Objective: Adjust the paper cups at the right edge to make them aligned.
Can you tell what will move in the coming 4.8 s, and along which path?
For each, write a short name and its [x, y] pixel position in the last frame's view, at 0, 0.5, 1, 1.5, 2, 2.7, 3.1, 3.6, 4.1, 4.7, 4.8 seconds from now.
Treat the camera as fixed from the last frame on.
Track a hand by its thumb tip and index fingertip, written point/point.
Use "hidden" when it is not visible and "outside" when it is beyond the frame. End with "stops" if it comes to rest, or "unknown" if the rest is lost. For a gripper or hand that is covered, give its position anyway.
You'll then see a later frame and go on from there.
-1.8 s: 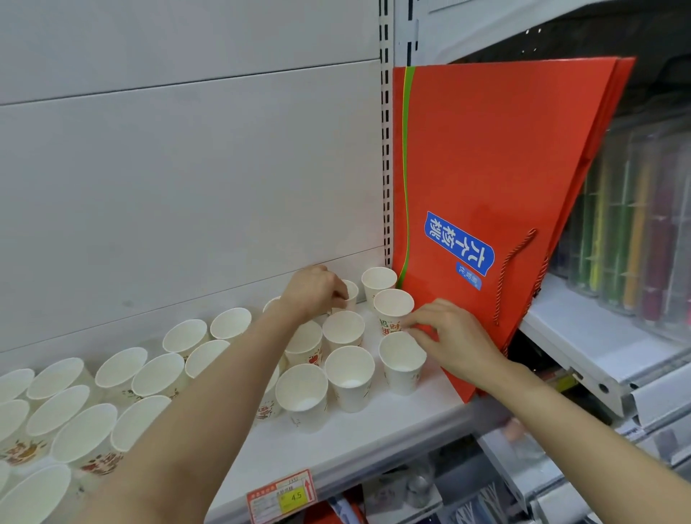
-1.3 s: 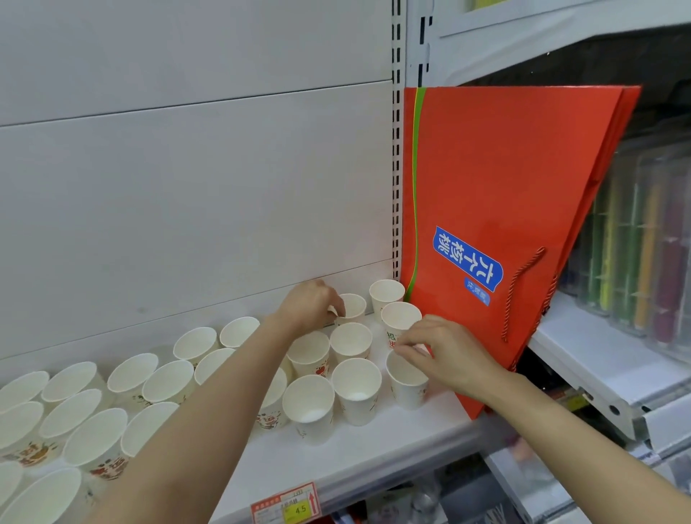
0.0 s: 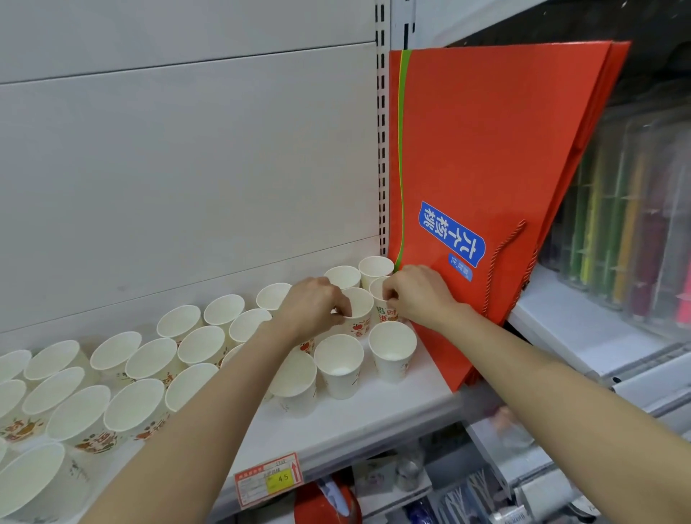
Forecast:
white printed paper cup: [392, 350] [392, 350] [392, 350] [397, 347] [406, 336] hidden hidden [391, 329] stops
white printed paper cup: [339, 364] [339, 364] [339, 364] [360, 360] [370, 348] [350, 347] stops
white printed paper cup: [274, 297] [274, 297] [274, 297] [274, 297] [274, 297] [274, 297] [274, 297] [290, 292] [305, 289] stops
white printed paper cup: [303, 345] [303, 345] [303, 345] [303, 345] [303, 345] [303, 345] [303, 345] [303, 345] [303, 345] [303, 345] [289, 332]
left hand: [344, 314]/[349, 311] [350, 314]/[350, 306] [343, 311]/[345, 306] [357, 361]/[356, 355] [371, 344]/[368, 340] [285, 316]/[289, 312] [232, 296]/[242, 296] [242, 292]/[251, 292] [286, 292]/[292, 289] [256, 321]/[256, 316] [256, 326]/[256, 321]
right hand: [392, 296]/[385, 299] [395, 295]/[386, 297] [394, 297]/[387, 293] [416, 352]/[411, 353] [417, 332]/[412, 331] [364, 329]/[362, 325] [302, 286]/[285, 289] [318, 284]/[316, 285] [312, 298]/[317, 298] [299, 343]/[291, 335] [303, 345]/[300, 342]

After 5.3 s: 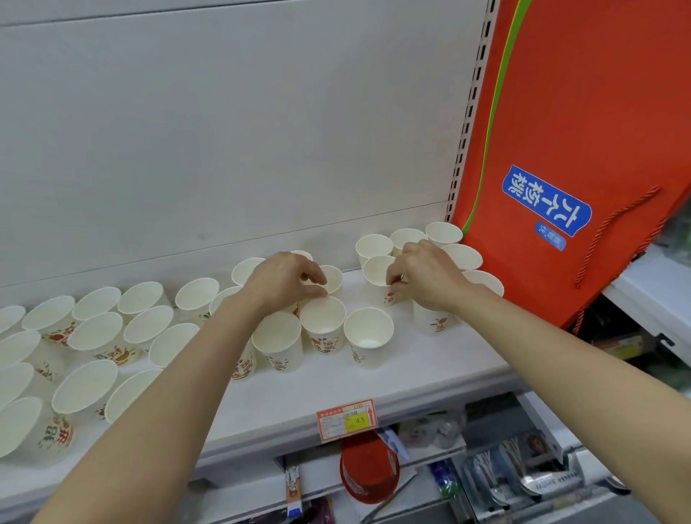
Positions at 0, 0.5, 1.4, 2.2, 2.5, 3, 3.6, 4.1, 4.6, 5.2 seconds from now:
white printed paper cup: [368, 336] [368, 336] [390, 333] [384, 309] stops
white printed paper cup: [328, 281] [328, 278] [343, 264] [335, 256] stops
white printed paper cup: [323, 323] [323, 323] [323, 323] [323, 323] [323, 323] [320, 322] [339, 288] [345, 285] stops
white printed paper cup: [301, 256] [301, 256] [301, 256] [301, 256] [301, 256] [299, 266] [300, 271] [319, 291] [342, 337] hidden
left hand: [325, 290]/[324, 283] [323, 293]/[325, 288] [337, 265]/[338, 265] [311, 256]/[316, 246] [264, 264]/[267, 258] [304, 267]/[297, 264] [290, 259]/[294, 261] [301, 285]/[302, 281] [296, 318]/[299, 305] [246, 307]/[250, 305]
right hand: [396, 285]/[394, 287] [392, 288]/[388, 288] [400, 338]/[400, 338] [371, 317]/[372, 309] [334, 304]/[336, 301] [319, 341]/[320, 330] [353, 305]/[346, 302] [340, 285]/[341, 252] [355, 333]/[352, 329] [299, 332]/[298, 333]

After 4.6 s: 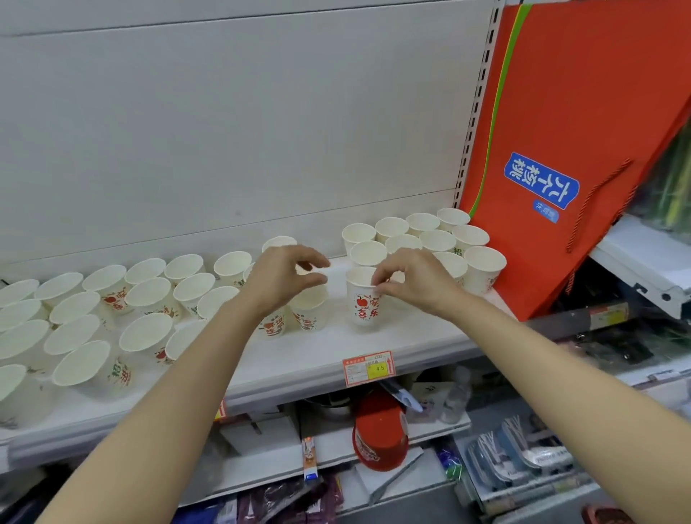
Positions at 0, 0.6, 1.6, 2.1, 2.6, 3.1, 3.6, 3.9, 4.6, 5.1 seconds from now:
white printed paper cup: [308, 308] [308, 308] [327, 287] [333, 268] [321, 265] [325, 274] [331, 271] [329, 264] stops
white printed paper cup: [305, 269] [305, 269] [306, 265] [312, 247] [312, 247] [312, 247] [312, 247] [312, 247] [312, 247] [328, 239]
white printed paper cup: [279, 245] [279, 245] [279, 245] [279, 245] [279, 245] [279, 245] [284, 255] [274, 233] [326, 307] [336, 300]
left hand: [325, 277]/[328, 267] [281, 271]/[284, 270] [305, 244]/[307, 238] [294, 233]/[297, 226] [310, 246]/[311, 247] [272, 230]/[276, 232] [262, 247]/[261, 245] [251, 223]/[250, 226] [305, 280]/[302, 299] [323, 248]/[318, 242]
right hand: [376, 290]/[374, 286] [329, 288]/[328, 289] [343, 268]/[344, 270] [347, 249]/[349, 249] [330, 242]/[334, 244] [345, 260]/[344, 257] [351, 254]/[351, 254] [347, 247]/[342, 251] [332, 321]/[333, 304] [347, 305]/[344, 307]

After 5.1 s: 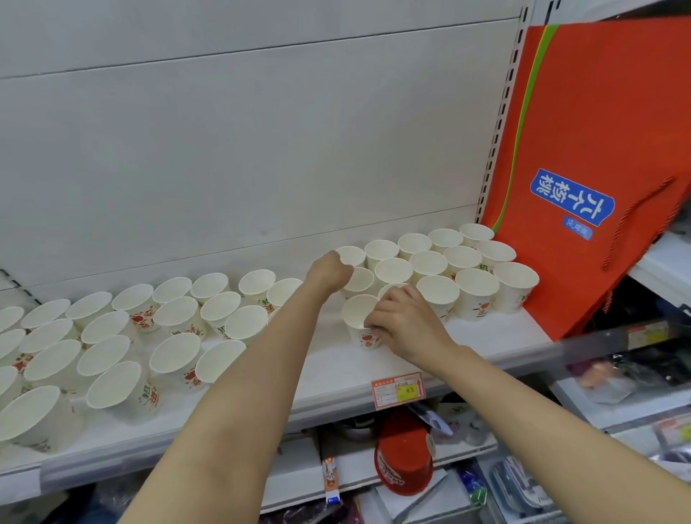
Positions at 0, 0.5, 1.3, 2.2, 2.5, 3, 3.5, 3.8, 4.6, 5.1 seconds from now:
white printed paper cup: [285, 294] [285, 294] [285, 294] [285, 294] [285, 294] [285, 294] [279, 284] [275, 278] [300, 277] [301, 271]
left hand: [345, 267]/[339, 260] [387, 330]/[378, 296] [372, 324]/[365, 316] [368, 331]/[364, 312] [347, 328]/[344, 310] [242, 286]/[246, 274] [255, 285]/[259, 280] [262, 287]/[260, 289] [263, 283]/[267, 278] [257, 287]/[264, 281]
right hand: [373, 326]/[371, 327] [420, 311]/[421, 294] [512, 286]/[501, 276] [483, 294]/[478, 294] [467, 290]/[464, 281] [331, 296]/[322, 292] [259, 299]/[269, 296] [274, 284]/[281, 285] [316, 277]/[311, 280] [318, 272]/[310, 268]

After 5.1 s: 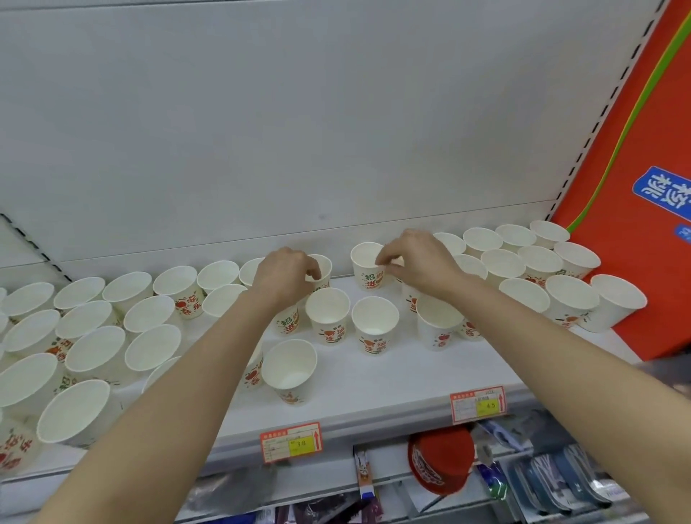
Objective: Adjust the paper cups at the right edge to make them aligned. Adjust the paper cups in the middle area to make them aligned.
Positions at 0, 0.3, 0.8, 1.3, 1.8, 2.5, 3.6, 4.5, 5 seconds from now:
white printed paper cup: [375, 324] [378, 328] [378, 302] [370, 297] [377, 287] stops
white printed paper cup: [317, 271] [331, 270] [337, 269] [329, 269] stops
white printed paper cup: [328, 314] [328, 314] [328, 314] [328, 314] [326, 323] [379, 339] [399, 331] [385, 324] [385, 324]
white printed paper cup: [289, 372] [289, 372] [289, 372] [289, 372] [289, 372] [313, 331] [338, 305] [339, 298] [339, 295]
white printed paper cup: [287, 319] [287, 319] [287, 319] [287, 319] [287, 319] [287, 319] [287, 319] [295, 313] [322, 362]
white printed paper cup: [252, 367] [252, 367] [252, 367] [252, 367] [239, 361] [228, 365] stops
left hand: [314, 277]/[319, 270] [325, 279]/[330, 274] [330, 276]/[331, 272] [303, 278]/[309, 279] [250, 361]/[251, 357] [311, 340]/[314, 336] [344, 310]/[342, 299] [291, 318]/[290, 315] [306, 370]/[308, 356]
right hand: [385, 266]/[377, 260] [377, 343]/[376, 324] [390, 303]/[385, 307] [367, 300]/[366, 298] [347, 323]/[344, 315] [393, 343]/[394, 340] [402, 329]/[404, 318] [327, 299]/[327, 305] [357, 343]/[350, 348]

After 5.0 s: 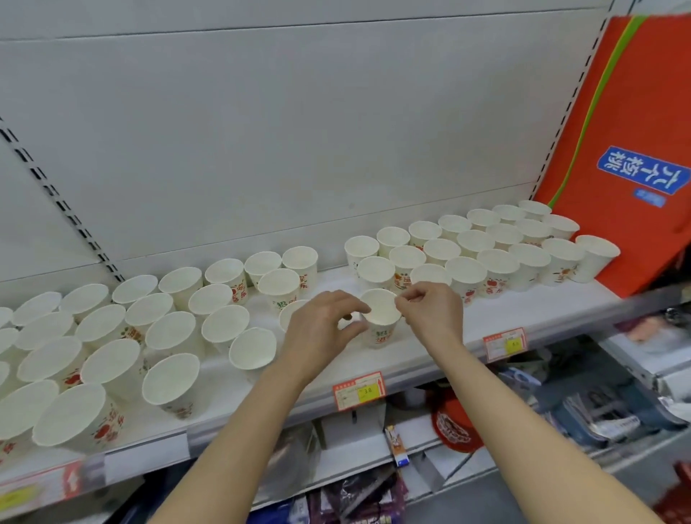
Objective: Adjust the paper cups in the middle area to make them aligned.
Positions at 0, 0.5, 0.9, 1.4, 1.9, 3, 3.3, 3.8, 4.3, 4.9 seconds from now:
white printed paper cup: [379, 317] [389, 305] [397, 301] [389, 302] hidden [384, 319] [384, 319] [395, 302] [389, 300] [387, 300]
white printed paper cup: [293, 318] [300, 328] [320, 313] [339, 300] [337, 296] [333, 283] [337, 284] [342, 276] stops
white printed paper cup: [300, 266] [300, 266] [300, 266] [300, 266] [304, 266] [332, 251] stops
white printed paper cup: [280, 288] [280, 288] [280, 288] [280, 288] [280, 288] [280, 288] [274, 298] [342, 316] [355, 309] [353, 309]
left hand: [367, 324]/[367, 313] [279, 306]/[274, 302] [296, 293]/[296, 300] [324, 276]/[326, 277] [299, 267]/[303, 264] [289, 258]/[293, 256] [280, 301]/[275, 289] [335, 308]/[331, 309] [355, 309]/[352, 301] [297, 321]/[291, 317]
right hand: [403, 301]/[398, 305] [410, 285]/[408, 291] [410, 286]/[413, 281] [389, 312]/[393, 306] [353, 307]/[346, 293] [349, 288]/[345, 290] [347, 285]/[344, 280] [383, 305]/[394, 295] [396, 307]/[396, 301] [385, 307]/[387, 300]

